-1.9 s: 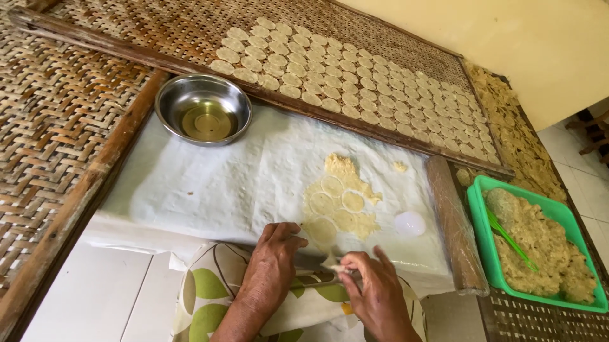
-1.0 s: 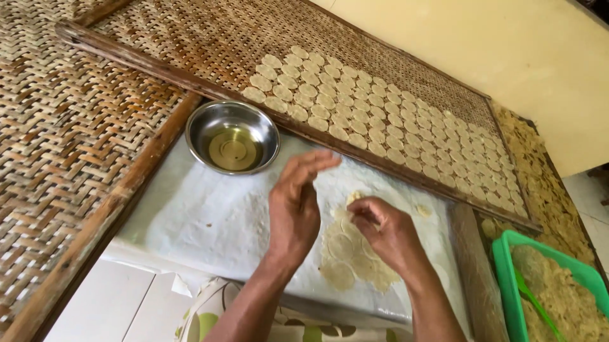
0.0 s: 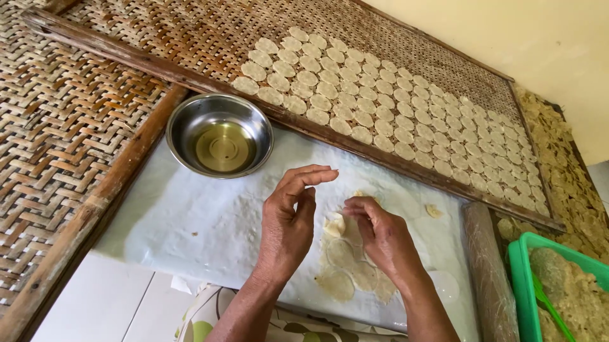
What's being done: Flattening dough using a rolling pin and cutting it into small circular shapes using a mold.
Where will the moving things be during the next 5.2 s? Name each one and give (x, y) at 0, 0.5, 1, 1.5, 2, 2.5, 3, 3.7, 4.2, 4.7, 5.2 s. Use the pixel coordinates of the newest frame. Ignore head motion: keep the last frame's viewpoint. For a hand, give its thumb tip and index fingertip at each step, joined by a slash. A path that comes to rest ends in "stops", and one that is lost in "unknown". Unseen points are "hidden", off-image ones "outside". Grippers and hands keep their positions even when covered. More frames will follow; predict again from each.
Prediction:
ragged strip of dough trimming: (334, 225) (334, 225) (334, 225) (334, 225) (334, 225) (323, 239) (341, 303) (317, 287) (405, 252) (395, 232) (388, 236)
left hand: (309, 193)/(332, 174) (311, 195)/(335, 177) (313, 195)/(336, 177) (313, 196)/(338, 178) (314, 197)/(338, 177) (317, 196)/(338, 177) (316, 195)/(335, 176) (317, 197)/(336, 178) (319, 196)/(339, 180) (330, 213)/(352, 203) outside
right hand: (357, 218)/(349, 203) (349, 228)/(339, 198) (352, 224)/(344, 196) (340, 232)/(334, 202) (334, 232)/(329, 204) (321, 251)/(320, 222) (348, 307)/(336, 278) (323, 296)/(307, 266) (403, 265)/(403, 244) (401, 237)/(403, 226) (405, 266)/(385, 245)

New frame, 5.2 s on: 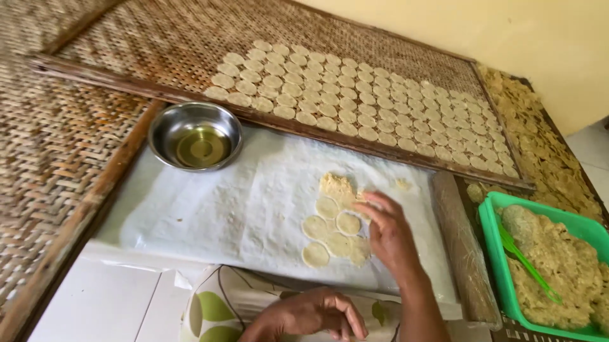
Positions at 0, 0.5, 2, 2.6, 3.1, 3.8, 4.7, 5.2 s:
flat scrap of dough: (360, 251) (360, 251) (360, 251) (360, 251) (360, 253) (360, 257) (384, 201) (362, 202)
left hand: (346, 332)/(358, 338) outside (337, 338)/outside (337, 338)/outside (340, 335)/(356, 341) (232, 227)/(241, 200) (225, 232)/(245, 215) (222, 235)/(243, 217)
right hand: (377, 222)/(356, 206) (354, 249)/(329, 232) (382, 224)/(382, 208) (387, 237)/(373, 200) (346, 258)/(319, 228) (368, 276)/(367, 247) (396, 204)/(391, 189) (379, 206)/(371, 201)

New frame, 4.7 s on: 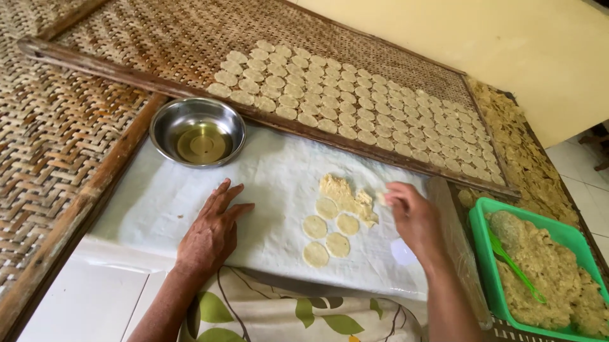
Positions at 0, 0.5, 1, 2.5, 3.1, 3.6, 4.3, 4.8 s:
lump of leftover dough: (336, 187) (336, 187) (336, 187) (336, 187) (353, 172) (347, 180) (348, 185) (354, 187)
flat scrap of dough: (383, 198) (360, 198) hidden hidden hidden hidden hidden hidden
left hand: (229, 221)/(249, 205) (225, 224)/(247, 207) (224, 223)/(245, 207) (309, 192)/(312, 177) (341, 178)/(353, 169) (330, 188)/(347, 186) (291, 167)/(311, 153) (284, 195)/(292, 190)
right hand: (395, 200)/(391, 186) (378, 202)/(370, 197) (360, 220)/(342, 214) (371, 215)/(373, 198) (361, 185)/(363, 170) (395, 174)/(388, 166) (362, 191)/(350, 183) (367, 202)/(365, 198)

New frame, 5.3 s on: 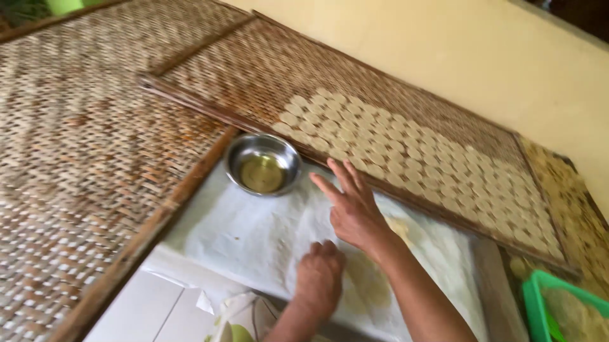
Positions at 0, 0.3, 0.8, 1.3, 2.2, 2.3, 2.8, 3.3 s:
thin round dough disc: (384, 262) (384, 262) (384, 262) (384, 262) (384, 262) (384, 262) (384, 262) (389, 250)
left hand: (334, 270)/(337, 266) (351, 277)/(346, 277) (333, 246)/(320, 212) (413, 269)/(390, 234) (449, 290)/(433, 256) (438, 278)/(429, 255) (372, 204)/(378, 186) (338, 204)/(346, 189)
right hand: (341, 206)/(317, 176) (304, 188)/(283, 179) (333, 193)/(324, 172) (412, 237)/(385, 221) (466, 257)/(414, 231) (446, 244)/(410, 227) (420, 248)/(417, 253) (382, 256)/(388, 244)

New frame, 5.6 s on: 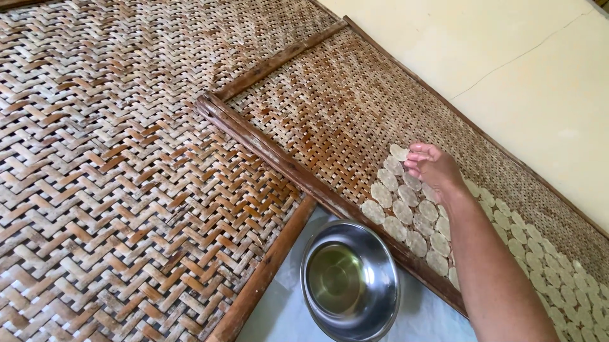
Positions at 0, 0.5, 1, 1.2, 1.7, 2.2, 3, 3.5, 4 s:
right hand: (415, 163)/(412, 148) (428, 168)/(409, 148) (471, 213)/(483, 209) (572, 339)/outside outside outside outside outside outside

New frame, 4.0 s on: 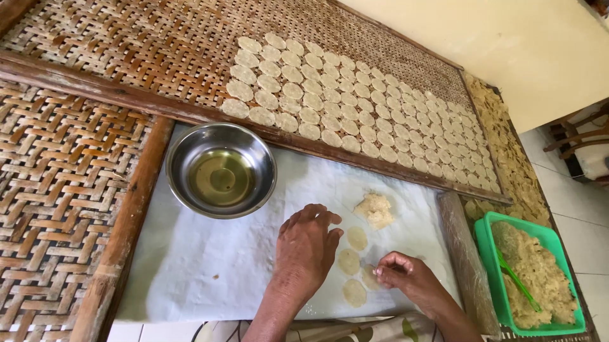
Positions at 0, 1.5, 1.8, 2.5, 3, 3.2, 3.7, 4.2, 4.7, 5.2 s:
thin round dough disc: (372, 276) (371, 277) (371, 277) (371, 277) (371, 277) (371, 277) (369, 242) (363, 238) (363, 234) (357, 238)
left hand: (336, 234)/(335, 221) (338, 240)/(338, 225) (340, 239)/(341, 224) (339, 235)/(341, 221) (339, 235)/(341, 223) (340, 236)/(343, 225) (344, 222)/(352, 219) (349, 230)/(345, 208) (344, 220)/(348, 203) (342, 230)/(345, 208)
right hand: (380, 270)/(380, 274) (405, 192)/(403, 153) (405, 193)/(382, 162) (399, 268)/(389, 259) (383, 282)/(382, 276) (377, 280)/(381, 274) (380, 252)/(381, 237) (381, 266)/(375, 254) (395, 228)/(387, 211) (380, 229)/(377, 202)

